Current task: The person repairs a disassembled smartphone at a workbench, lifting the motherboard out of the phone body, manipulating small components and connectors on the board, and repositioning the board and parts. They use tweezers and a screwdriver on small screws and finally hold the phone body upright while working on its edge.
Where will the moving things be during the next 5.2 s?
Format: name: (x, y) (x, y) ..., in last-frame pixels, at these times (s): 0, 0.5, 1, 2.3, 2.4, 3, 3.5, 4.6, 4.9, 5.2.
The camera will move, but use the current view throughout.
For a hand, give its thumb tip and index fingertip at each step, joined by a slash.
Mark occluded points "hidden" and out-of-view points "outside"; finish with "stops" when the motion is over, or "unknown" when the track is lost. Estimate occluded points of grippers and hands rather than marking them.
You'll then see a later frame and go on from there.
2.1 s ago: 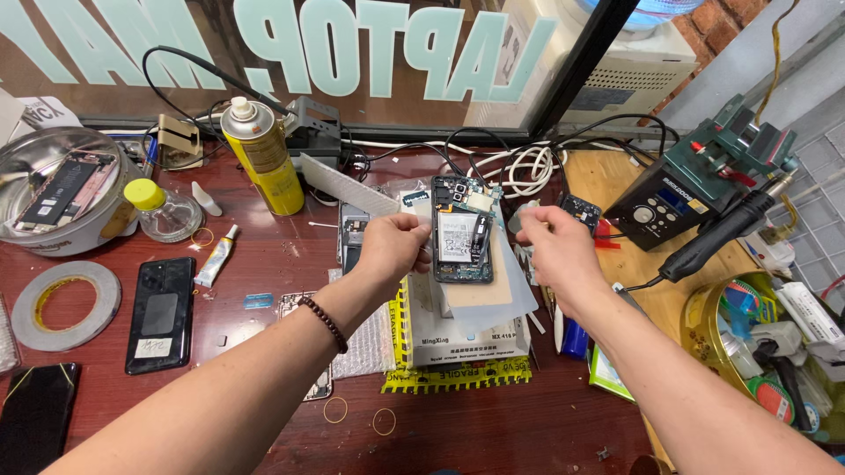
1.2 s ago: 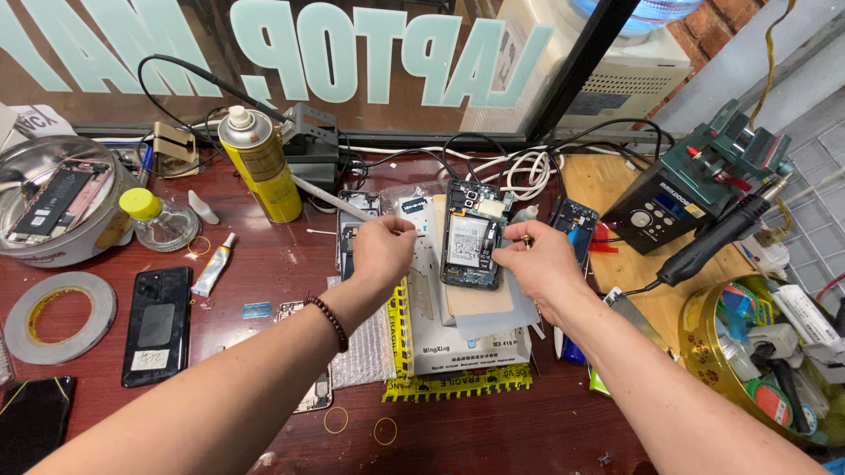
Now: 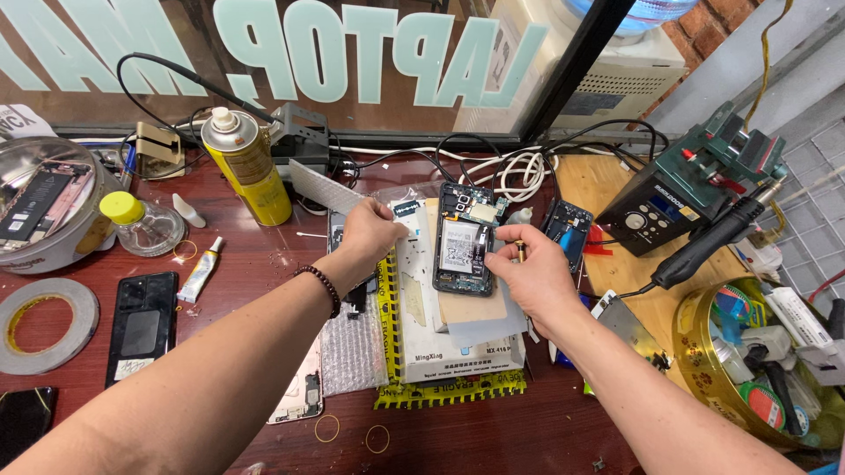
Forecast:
gold precision screwdriver: (522, 251) (520, 254) (531, 241) (496, 249) (495, 249) (486, 251) (475, 252) (490, 242) (498, 242) (497, 242)
left hand: (405, 233)/(389, 221) (401, 230)/(386, 225) (401, 229)/(396, 226) (428, 272)/(420, 273) (432, 279)/(424, 281) (439, 280)/(419, 279) (449, 276)/(452, 269) stops
right hand: (485, 259)/(492, 237) (487, 256)/(493, 241) (507, 243)/(509, 233) (498, 222)/(500, 217) (498, 224)/(499, 218) (487, 228)/(490, 217) (480, 238)/(474, 221) (485, 245)/(478, 230) (491, 246)/(487, 224) (491, 247)/(489, 222)

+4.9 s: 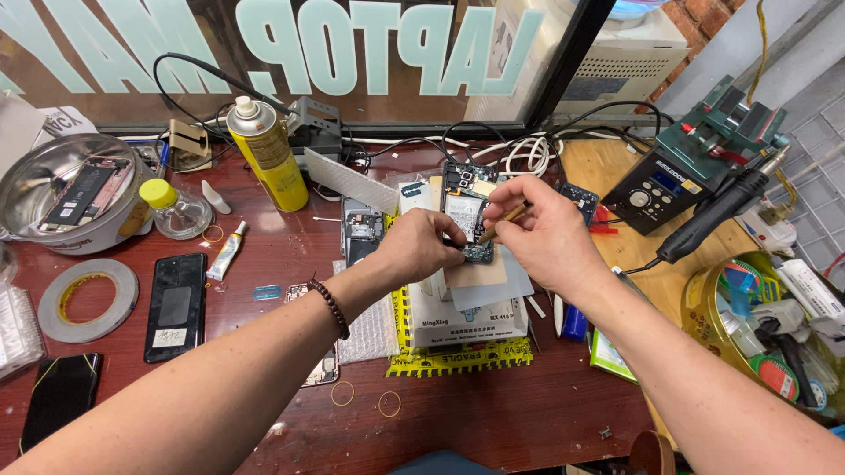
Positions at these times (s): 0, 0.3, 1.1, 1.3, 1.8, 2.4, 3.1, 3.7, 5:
gold precision screwdriver: (503, 222) (503, 222) (525, 221) (543, 220) (551, 222) (547, 223) (512, 231) (504, 227) (502, 219)
left hand: (460, 261)/(459, 250) (459, 261)/(458, 251) (466, 251)/(485, 228) (473, 253)/(494, 233) (474, 256)/(502, 225) (472, 258)/(502, 228) (448, 238)/(461, 214) (448, 251)/(461, 232) (451, 247)/(464, 221)
right hand: (497, 226)/(493, 205) (497, 227)/(494, 203) (518, 221)/(519, 198) (529, 220)/(532, 198) (536, 224)/(541, 200) (530, 226)/(534, 201) (505, 227)/(509, 203) (495, 229)/(497, 204) (499, 221)/(489, 198)

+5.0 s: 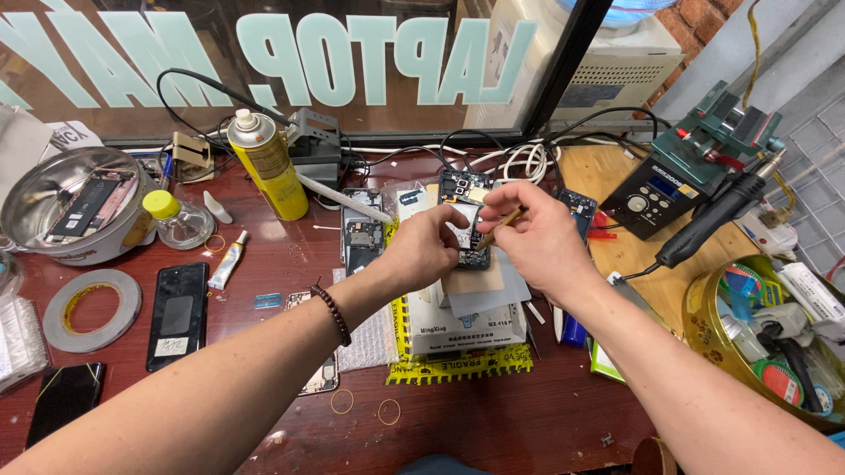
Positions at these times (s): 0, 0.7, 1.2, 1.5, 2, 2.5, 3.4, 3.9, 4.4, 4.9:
gold precision screwdriver: (500, 226) (522, 218) (533, 222) (529, 224) (498, 231) (495, 234) (474, 225) (476, 228) stops
left hand: (450, 254)/(463, 228) (391, 213)/(386, 193) (404, 219)/(405, 202) (399, 220)/(397, 202) (418, 233)/(416, 233) (452, 266)/(438, 263) (454, 263)/(437, 261) (452, 263)/(435, 262) (458, 266)/(453, 261) (458, 266)/(455, 262)
right hand: (497, 228)/(487, 205) (514, 216)/(521, 188) (525, 217)/(531, 193) (524, 219)/(529, 193) (490, 229)/(488, 207) (489, 231)/(482, 209) (470, 227)/(455, 210) (469, 226)/(464, 218) (473, 227)/(466, 213) (479, 229)/(463, 214)

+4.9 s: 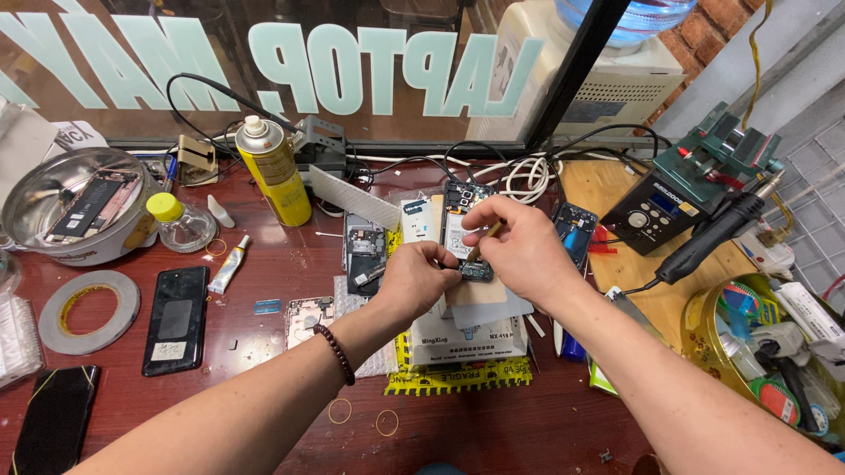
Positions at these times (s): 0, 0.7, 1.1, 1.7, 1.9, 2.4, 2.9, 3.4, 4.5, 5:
gold precision screwdriver: (485, 240) (510, 231) (527, 242) (531, 240) (531, 242) (544, 245) hidden hidden (534, 319) hidden
left hand: (459, 276)/(456, 272) (422, 243)/(418, 247) (405, 234)/(405, 231) (406, 233)/(405, 230) (405, 232)/(403, 231) (418, 237)/(419, 241) (460, 282)/(456, 268) (460, 283)/(453, 272) (450, 281)/(441, 272) (440, 282)/(429, 273)
right hand: (482, 239)/(466, 225) (501, 232)/(501, 208) (519, 240)/(520, 220) (522, 235)/(523, 216) (521, 238)/(523, 218) (521, 243)/(520, 219) (481, 287)/(476, 258) (512, 254)/(505, 246) (529, 306)/(529, 299) (523, 288)/(522, 281)

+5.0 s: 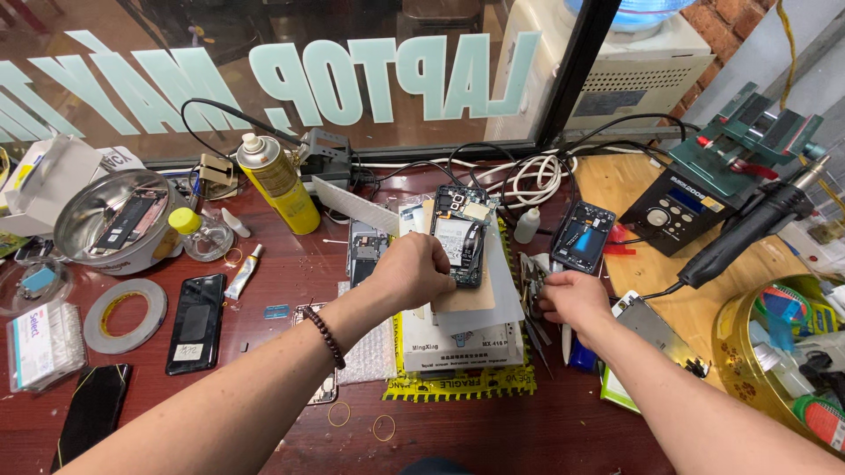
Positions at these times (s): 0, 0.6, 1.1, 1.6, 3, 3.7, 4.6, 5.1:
metal tweezers: hidden hidden hidden hidden (512, 278) (506, 279) (508, 280) (507, 244)
left hand: (450, 286)/(439, 278) (452, 283)/(442, 274) (449, 281)/(441, 274) (407, 275)/(407, 269) (461, 281)/(448, 267) (451, 281)/(452, 259) (449, 266)/(446, 251) (466, 264)/(423, 213)
right hand: (545, 290)/(545, 283) (487, 268)/(483, 261) (494, 249)/(492, 239) (553, 258)/(550, 258) (511, 285)/(507, 270) (517, 289)/(501, 277) (519, 295)/(505, 286) (487, 267)/(494, 268)

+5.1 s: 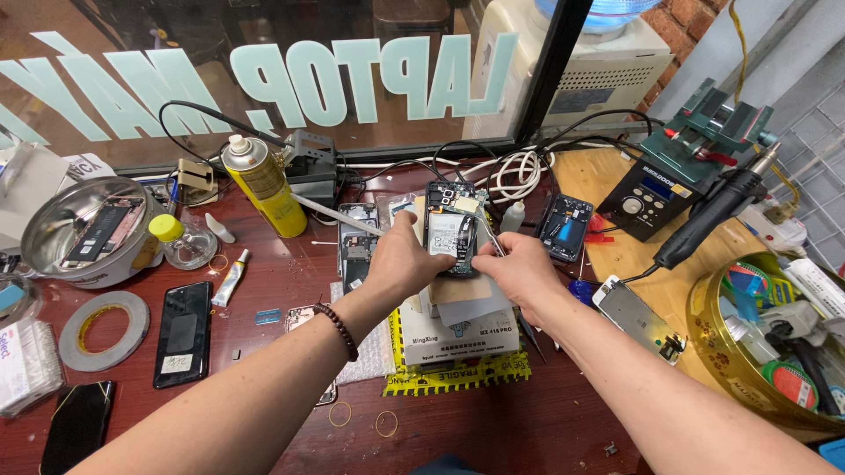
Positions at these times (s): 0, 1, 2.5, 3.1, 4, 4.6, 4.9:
metal tweezers: (492, 239) (537, 249) (519, 304) hidden hidden hidden hidden
left hand: (454, 260)/(409, 211) (425, 246)/(422, 253) (391, 243)/(400, 250) (373, 280)/(375, 277) (409, 280)/(410, 288) (408, 244)/(415, 257) (407, 247)/(407, 259)
right hand: (475, 262)/(481, 262) (529, 259)/(528, 263) (508, 297)/(513, 300) (516, 296)/(518, 291) (530, 299)/(529, 304) (537, 296)/(540, 290) (532, 303)/(535, 298)

